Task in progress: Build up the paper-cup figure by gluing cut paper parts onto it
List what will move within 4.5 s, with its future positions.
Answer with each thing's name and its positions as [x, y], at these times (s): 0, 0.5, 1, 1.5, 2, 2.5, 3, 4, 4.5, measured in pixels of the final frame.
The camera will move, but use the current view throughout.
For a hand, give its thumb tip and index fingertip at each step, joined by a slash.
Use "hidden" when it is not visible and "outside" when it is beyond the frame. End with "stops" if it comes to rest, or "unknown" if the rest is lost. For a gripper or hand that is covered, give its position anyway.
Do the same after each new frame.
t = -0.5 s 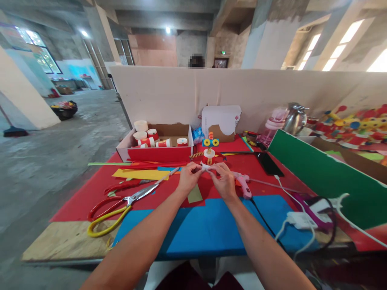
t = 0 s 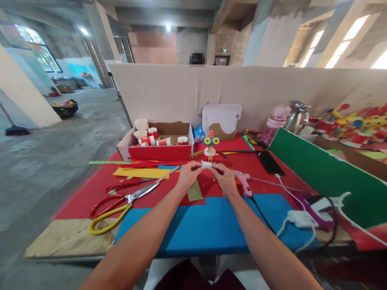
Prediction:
left hand: [206, 167]/[204, 169] [203, 166]/[203, 164] [204, 168]/[207, 169] [203, 169]/[206, 172] [202, 167]/[205, 169] [201, 169]/[204, 173] [201, 169]/[203, 173] [199, 163]/[201, 165] [207, 168]/[203, 169]
right hand: [209, 168]/[209, 167] [208, 168]/[207, 175] [208, 170]/[211, 179] [207, 172]/[205, 178] [208, 170]/[206, 176] [208, 171]/[203, 172] [208, 170]/[205, 173] [212, 165]/[209, 169] [208, 167]/[206, 170]

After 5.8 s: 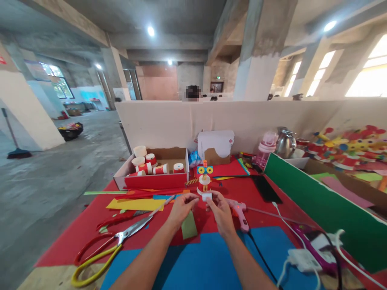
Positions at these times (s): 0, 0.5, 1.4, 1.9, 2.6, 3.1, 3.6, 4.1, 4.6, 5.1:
small white paper tube: [207, 197] [219, 192] [189, 214] [195, 218] stops
pink hot glue gun: [238, 211] [238, 211] [238, 211] [235, 207] [238, 201] stops
yellow paper strip: [136, 205] [136, 205] [136, 205] [136, 205] [136, 205] [136, 205] [136, 205] [136, 205] [147, 204] [119, 204]
left hand: [199, 198]/[198, 200] [188, 182]/[190, 182] [139, 202]/[141, 204] [165, 222]/[169, 223] [169, 230]/[174, 231] [166, 231]/[171, 228] [140, 191]/[145, 187] [137, 183]/[138, 186] [141, 208]/[147, 202] [150, 197]/[155, 196]
right hand: [206, 196]/[207, 193] [221, 190]/[221, 191] [189, 218]/[188, 213] [236, 213]/[239, 215] [242, 208]/[244, 207] [240, 209]/[245, 204] [195, 213]/[193, 217] [200, 212]/[197, 211] [199, 212]/[197, 213] [196, 219]/[193, 209]

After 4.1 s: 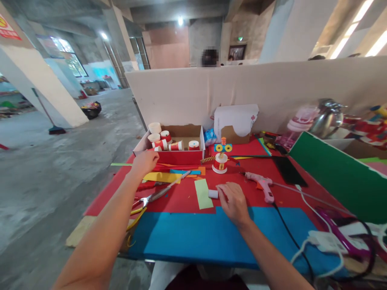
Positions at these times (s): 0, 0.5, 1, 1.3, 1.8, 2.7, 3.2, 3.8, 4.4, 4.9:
small white paper tube: [213, 194] [213, 194] [214, 194] [214, 192] [216, 191] [215, 191] [215, 191] [216, 189] [223, 185] [228, 182]
light green paper rectangle: [203, 194] [203, 194] [203, 194] [203, 194] [203, 194] [203, 194] [203, 194] [203, 194] [203, 194] [202, 186]
wide orange paper strip: [197, 170] [197, 170] [197, 170] [197, 170] [197, 170] [197, 170] [197, 170] [176, 167] [171, 166] [139, 160]
yellow paper strip: [162, 177] [167, 178] [142, 175] [150, 175] [144, 175] [136, 176] [136, 172] [143, 172] stops
left hand: [156, 158]/[158, 161] [162, 181]/[166, 176] [169, 172]/[173, 171] [188, 172]/[190, 173] [173, 172]/[178, 170] [162, 183]/[172, 176] [162, 179]/[167, 179] [149, 165]/[148, 166] [148, 158]/[150, 157] [110, 152]/[107, 150]
right hand: [219, 189]/[215, 188] [218, 189]/[215, 189] [213, 195]/[210, 186] [215, 194]/[211, 188] [215, 192]/[212, 187] [215, 192]/[212, 188] [215, 193]/[212, 188] [218, 192]/[214, 186] [216, 189]/[213, 181] [212, 192]/[206, 189]

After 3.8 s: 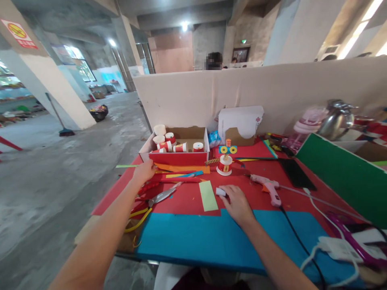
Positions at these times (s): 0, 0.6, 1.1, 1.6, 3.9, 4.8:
small white paper tube: [221, 192] [227, 188] [233, 184] [233, 184] [224, 174] [230, 189]
light green paper rectangle: [208, 196] [208, 196] [207, 188] [190, 174] hidden [233, 184]
wide orange paper strip: [180, 168] [175, 167] [145, 161] [109, 161] [171, 182] [171, 182]
left hand: [153, 166]/[153, 167] [153, 159]/[155, 158] [117, 153]/[115, 151] [89, 163]/[81, 161] [224, 181]/[225, 175] [230, 193]/[231, 189]
right hand: [223, 194]/[218, 188] [221, 192]/[218, 183] [216, 195]/[210, 192] [193, 175]/[192, 177] unknown

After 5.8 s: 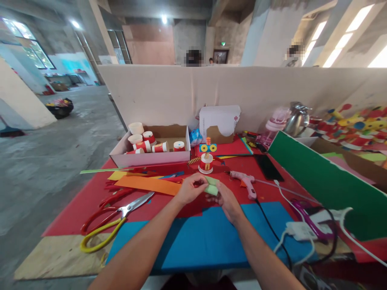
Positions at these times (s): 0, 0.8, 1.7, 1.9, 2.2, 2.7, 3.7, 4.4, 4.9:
small white paper tube: hidden hidden [214, 187] [214, 189] [206, 186] [182, 183] [182, 183] [195, 173] [211, 191]
light green paper rectangle: [212, 187] [215, 185] [215, 186] [215, 187] [219, 188] [219, 184] [208, 187] [214, 205] [215, 207]
left hand: [208, 184]/[206, 187] [211, 189]/[213, 184] [209, 183]/[212, 184] [208, 188]/[212, 186] [203, 185]/[207, 187] [213, 191]/[216, 191] [202, 175]/[206, 181] [196, 179]/[198, 172] [208, 191]/[217, 190]
right hand: [214, 183]/[209, 184] [216, 183]/[213, 183] [217, 183]/[215, 180] [216, 183]/[214, 182] [222, 181]/[220, 184] [221, 181]/[219, 178] [219, 187]/[212, 184] [212, 186]/[211, 189] [213, 185]/[211, 189]

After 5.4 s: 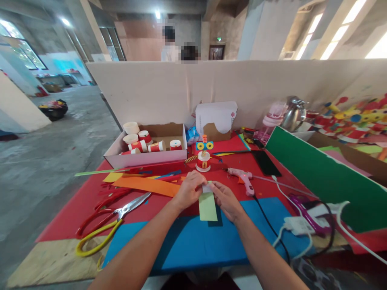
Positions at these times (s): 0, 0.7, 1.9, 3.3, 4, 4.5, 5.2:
small white paper tube: [207, 188] [207, 186] [206, 202] [210, 181] stops
light green paper rectangle: [207, 205] [210, 202] [216, 212] [209, 175] [210, 179] [208, 176] [209, 179]
left hand: [205, 185]/[206, 188] [209, 191]/[208, 183] [204, 196]/[208, 195] [210, 182]/[207, 184] [211, 184]/[208, 185] stops
right hand: [209, 182]/[205, 186] [208, 187]/[208, 184] [211, 200]/[209, 191] [210, 184]/[209, 184] [209, 185]/[211, 186] [211, 183]/[213, 183] [212, 183]/[214, 183]

